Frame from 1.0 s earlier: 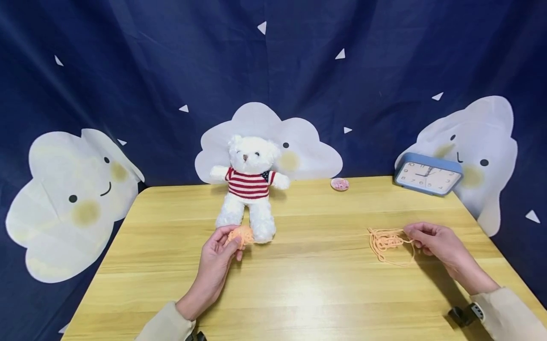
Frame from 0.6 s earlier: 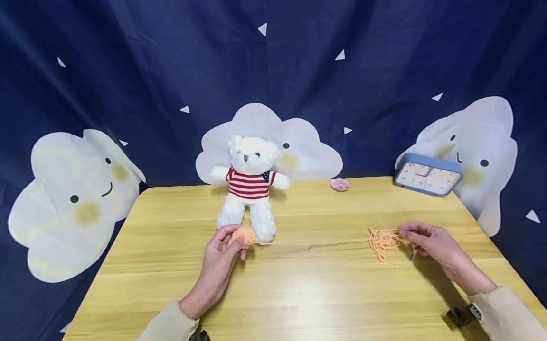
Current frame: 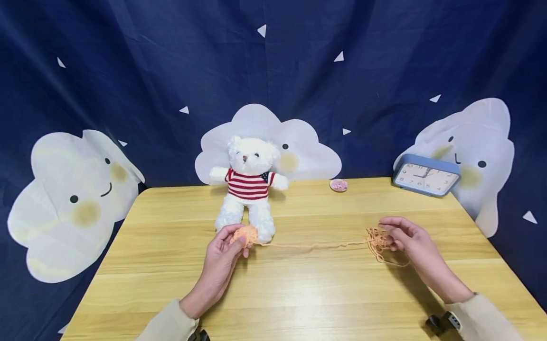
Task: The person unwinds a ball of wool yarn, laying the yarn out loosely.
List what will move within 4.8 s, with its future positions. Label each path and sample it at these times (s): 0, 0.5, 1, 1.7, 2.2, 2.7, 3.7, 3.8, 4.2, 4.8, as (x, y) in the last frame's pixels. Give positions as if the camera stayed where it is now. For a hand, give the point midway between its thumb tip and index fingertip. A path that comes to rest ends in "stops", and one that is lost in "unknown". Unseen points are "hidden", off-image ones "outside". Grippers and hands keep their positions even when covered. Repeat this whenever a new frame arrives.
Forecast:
right hand: (381, 225) (320, 237) (293, 251) (325, 243) (345, 240) (375, 231) (394, 237) (392, 237) (393, 229) (351, 234)

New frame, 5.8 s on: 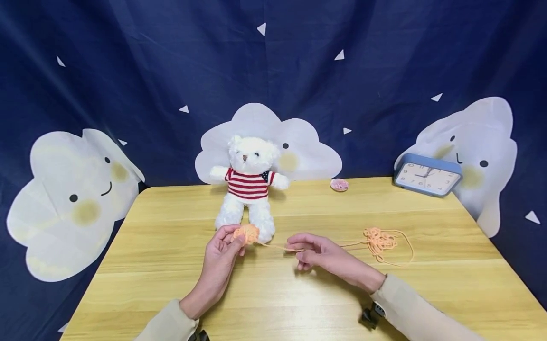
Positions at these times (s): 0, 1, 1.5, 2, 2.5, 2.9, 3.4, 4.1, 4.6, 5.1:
ball of orange yarn: (247, 234) (244, 237) (242, 236) (239, 236) (238, 239) (240, 243) (235, 242) (232, 236) (237, 236) (236, 235)
right hand: (292, 251) (327, 244) (351, 239) (376, 238) (397, 231) (401, 231) (405, 231) (402, 236) (397, 235) (363, 234)

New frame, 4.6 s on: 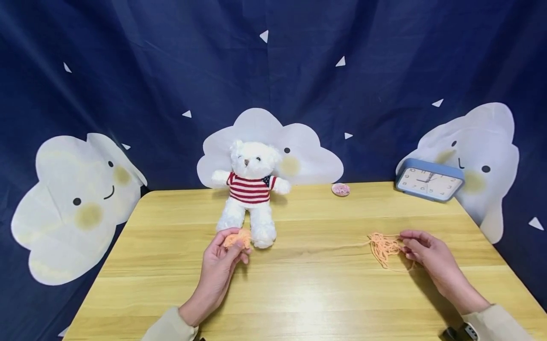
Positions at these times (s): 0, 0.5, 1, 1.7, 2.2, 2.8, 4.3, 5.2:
ball of orange yarn: (238, 240) (237, 239) (238, 239) (239, 238) (235, 237) (233, 239) (224, 238) (226, 238)
left hand: (240, 237) (239, 235) (239, 236) (237, 235) (234, 234) stops
right hand: (400, 240) (365, 239) (321, 247) (314, 251) (338, 247) (371, 231) (403, 237) (390, 232)

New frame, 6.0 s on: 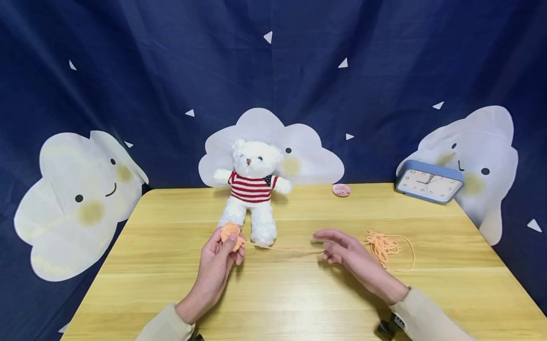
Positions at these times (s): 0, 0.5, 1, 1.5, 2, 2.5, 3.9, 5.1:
right hand: (319, 243) (297, 259) (326, 247) (353, 228) (372, 225) (391, 226) (404, 231) (295, 254)

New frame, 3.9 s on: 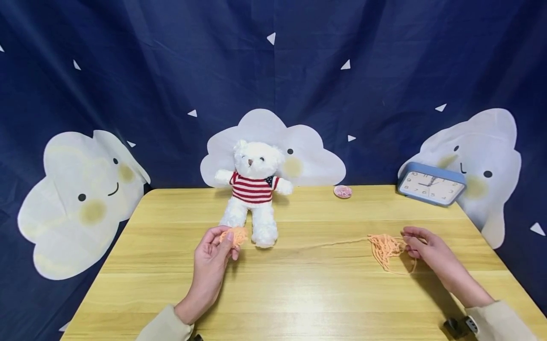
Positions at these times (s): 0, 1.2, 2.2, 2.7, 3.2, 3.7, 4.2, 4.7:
right hand: (406, 233) (297, 255) (357, 247) (371, 249) (373, 254) (392, 247) (405, 246) (396, 237)

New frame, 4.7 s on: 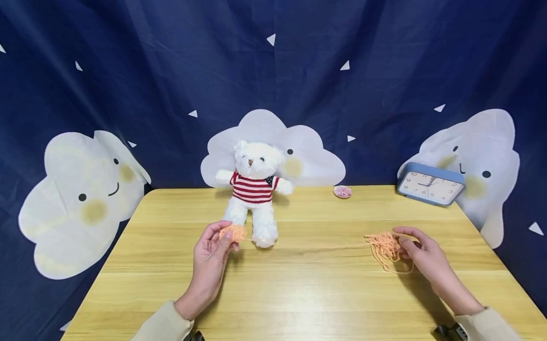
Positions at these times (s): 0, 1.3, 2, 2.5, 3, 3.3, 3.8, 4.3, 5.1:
right hand: (396, 237) (321, 255) (375, 235) (391, 238) (399, 239) (407, 238) (417, 238) (404, 243) (360, 234)

